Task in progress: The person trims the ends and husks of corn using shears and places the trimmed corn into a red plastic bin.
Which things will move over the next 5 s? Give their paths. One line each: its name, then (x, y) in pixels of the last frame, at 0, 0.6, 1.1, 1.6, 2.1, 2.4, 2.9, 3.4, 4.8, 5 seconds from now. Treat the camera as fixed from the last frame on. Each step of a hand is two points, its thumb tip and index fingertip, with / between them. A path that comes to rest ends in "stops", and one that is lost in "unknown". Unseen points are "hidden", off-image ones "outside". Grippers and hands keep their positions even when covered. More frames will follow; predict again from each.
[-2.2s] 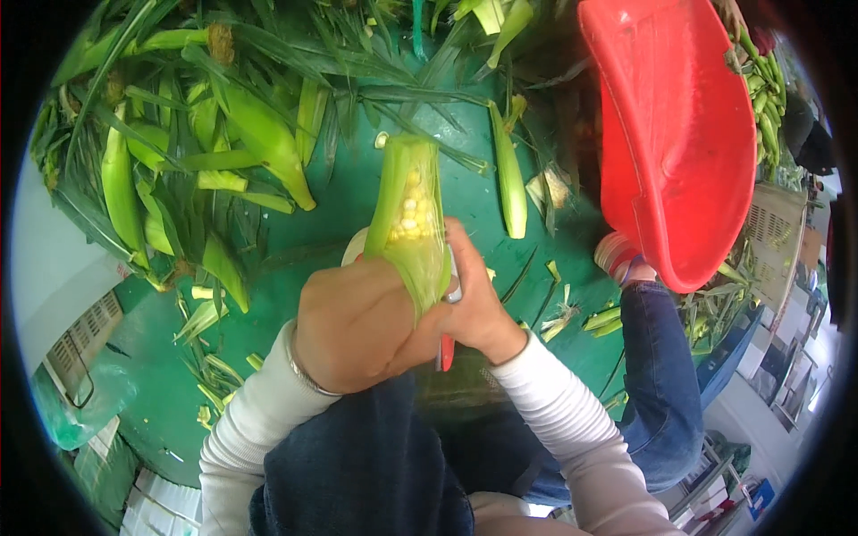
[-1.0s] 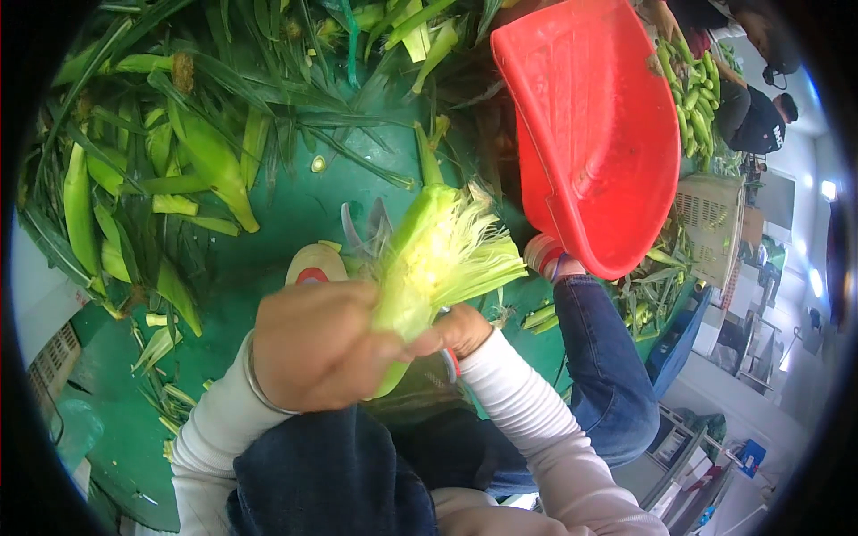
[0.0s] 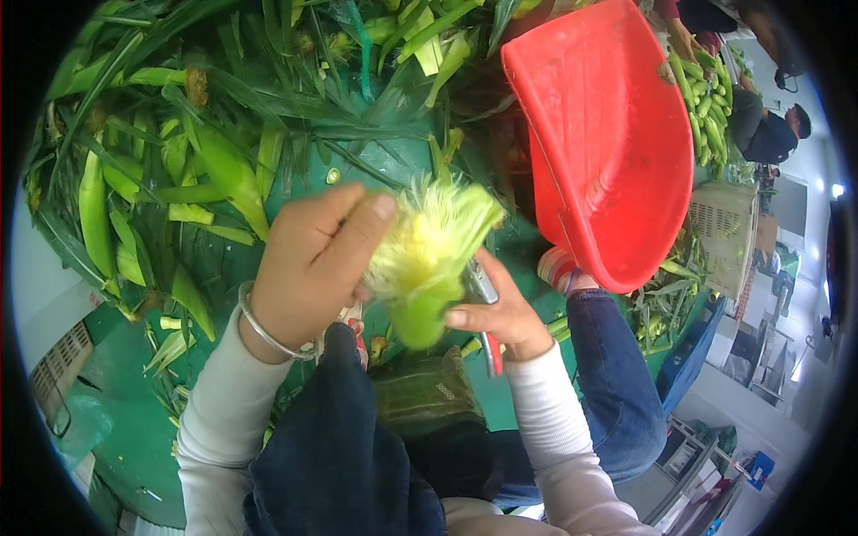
red-handled shears: (483, 295) (463, 276) (477, 272) (442, 318) (698, 367) (699, 360) (475, 390) (374, 310) (434, 335) (396, 331)
partly husked corn ear with exposed kernels: (422, 261) (414, 211) (444, 196) (492, 268) (735, 346) (821, 343) hidden hidden hidden hidden
green corn ear: (228, 167) (228, 167) (228, 167) hidden hidden hidden (222, 172) (279, 280) (242, 269) (228, 265)
left hand: (389, 206)/(373, 253) (356, 316)/(342, 298) (407, 303)/(428, 264) (374, 315)/(381, 281) (278, 173)/(267, 133) (213, 274)/(204, 256) (215, 162)/(180, 152) (250, 293)/(264, 247) (163, 320)/(168, 276) (171, 311)/(180, 282)
right hand: (442, 322)/(433, 243) (400, 321)/(433, 235) (415, 313)/(455, 232) (395, 341)/(438, 285) (727, 345)/(715, 325) (717, 349)/(713, 327) (460, 405)/(460, 373) (358, 355)/(358, 302) (433, 364)/(417, 312) (390, 367)/(371, 315)

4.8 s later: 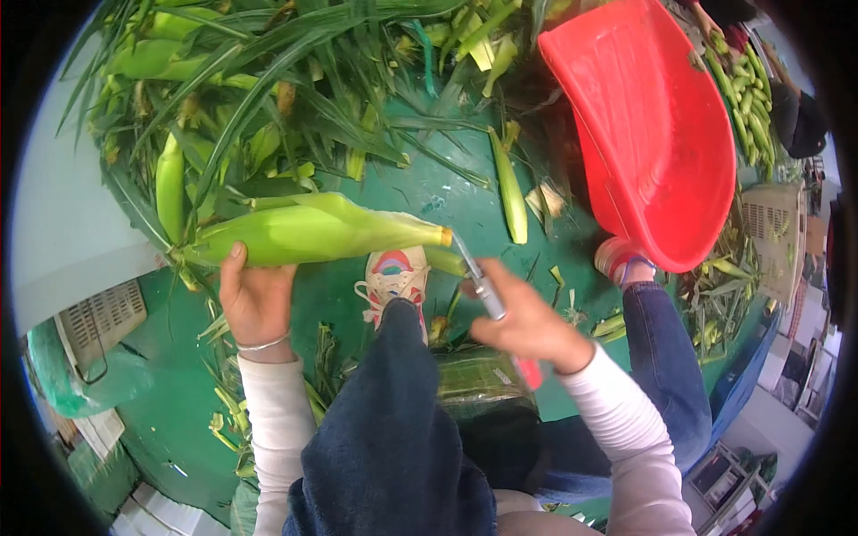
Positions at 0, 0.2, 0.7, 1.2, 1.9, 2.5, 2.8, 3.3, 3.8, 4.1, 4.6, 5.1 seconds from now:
red-handled shears: (487, 295) (451, 288) (430, 286) (448, 304) (436, 273) (436, 278) (415, 278) (397, 289) (428, 256) (451, 244) (483, 252) (479, 256)
green corn ear: (311, 232) (302, 233) (315, 250) (324, 270) (340, 245) (333, 255) (346, 275) (347, 251) (368, 218) (408, 211) (437, 228) (425, 224)
left hand: (233, 254)/(245, 219) (241, 253)/(252, 232) (266, 294)/(249, 244) (264, 318)/(244, 238) (309, 235)/(355, 244) (308, 212)/(348, 222) (323, 269)/(350, 238) (306, 218)/(351, 213) (346, 251)/(358, 213) (392, 236)/(391, 198) (382, 245)/(398, 231) (416, 257)/(402, 235)
right hand: (485, 322)/(472, 273) (443, 321)/(428, 275) (413, 287)/(399, 272) (426, 299)/(413, 294) (439, 299)/(420, 243) (432, 303)/(422, 253) (419, 302)/(407, 264) (389, 309)/(395, 258) (388, 297)/(413, 224) (411, 279)/(447, 209) (440, 278)/(477, 214) (449, 282)/(481, 215)

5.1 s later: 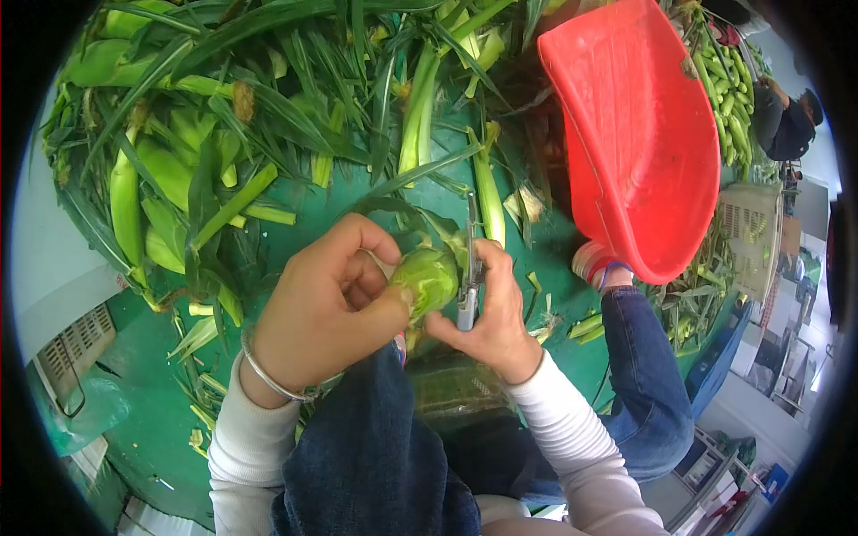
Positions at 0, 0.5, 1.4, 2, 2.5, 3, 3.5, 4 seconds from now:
red-handled shears: (469, 281) (475, 292) (474, 304) (465, 352) (656, 129) (598, 220) (631, 146) (655, 221)
green corn ear: (425, 279) (429, 292) (428, 307) (426, 343) (626, 123) (494, 256) (601, 140) (640, 178)
slender green corn ear: (127, 208) (127, 208) (127, 208) (127, 208) (144, 200) hidden hidden hidden
left hand: (406, 299)/(388, 271) (388, 310)/(398, 275) (376, 312)/(388, 298) (306, 224)/(315, 228) (151, 235)/(128, 211) (535, 191)/(567, 106) (237, 275)/(231, 259) (172, 251)/(155, 223)
right hand: (435, 307)/(474, 239) (433, 319)/(472, 248) (433, 330)/(466, 263) (442, 398)/(455, 324) (639, 143)/(663, 127) (610, 288)/(641, 211) (623, 166)/(640, 137) (646, 243)/(666, 198)

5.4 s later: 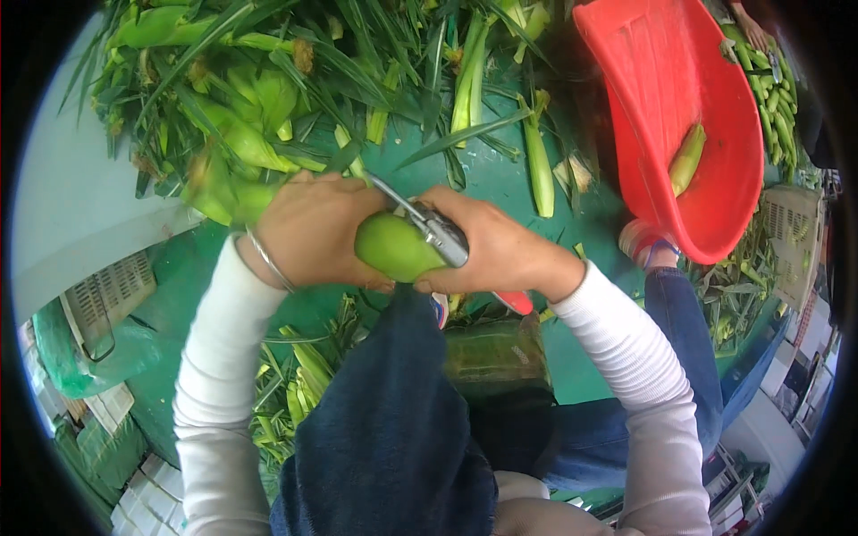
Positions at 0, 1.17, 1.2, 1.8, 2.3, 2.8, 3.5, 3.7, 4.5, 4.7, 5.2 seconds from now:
red-handled shears: (436, 233) (473, 229) (485, 228) (453, 221) (448, 231) (424, 221) (590, 178) (403, 215) (566, 199) (542, 227) (472, 239)
slender green corn ear: (395, 245) (385, 212) (386, 213) (382, 182) (377, 240) (354, 203) (681, 106) stops
plump green corn ear: (221, 198) (221, 198) (221, 198) (221, 198) (221, 198) (221, 198) (226, 234) (282, 214) (380, 189) (342, 186) (326, 198)
left hand: (369, 288)/(382, 220) (327, 155)/(363, 151) (321, 157)/(364, 152) (403, 204)/(388, 183) (376, 227)/(393, 218) (287, 153)/(296, 133) (194, 231)/(213, 212) (234, 220)/(280, 176) (324, 167)/(362, 158) (280, 182)/(312, 168) (267, 183)/(302, 162)
right hand: (423, 290)/(424, 221) (462, 258)/(463, 217) (468, 254)/(466, 220) (461, 243)/(444, 183) (439, 271)/(425, 222) (395, 271)/(410, 196) (549, 213)/(554, 152) (370, 265)/(390, 209) (545, 201)/(556, 173) (529, 253)/(538, 203) (454, 261)/(448, 226)

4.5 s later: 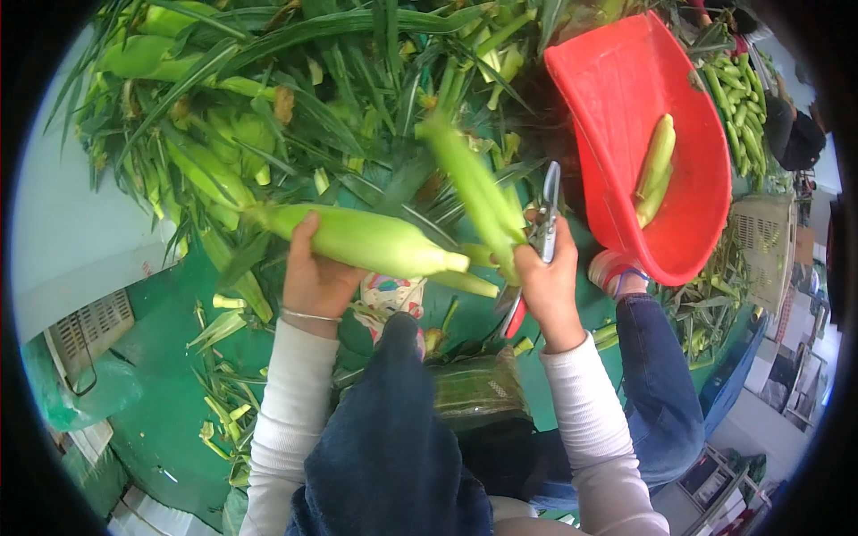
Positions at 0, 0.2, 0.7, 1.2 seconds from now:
red-handled shears: (539, 244) (516, 272) (451, 288) (419, 261)
plump green corn ear: (362, 241) (325, 237) (311, 251) (355, 235)
left hand: (307, 219)/(343, 209) (264, 232)/(294, 218) (252, 235)/(285, 213) (361, 272)/(346, 242)
right hand: (520, 247)/(529, 220) (505, 297)/(513, 249) (435, 309)/(428, 276) (417, 289)/(416, 250)

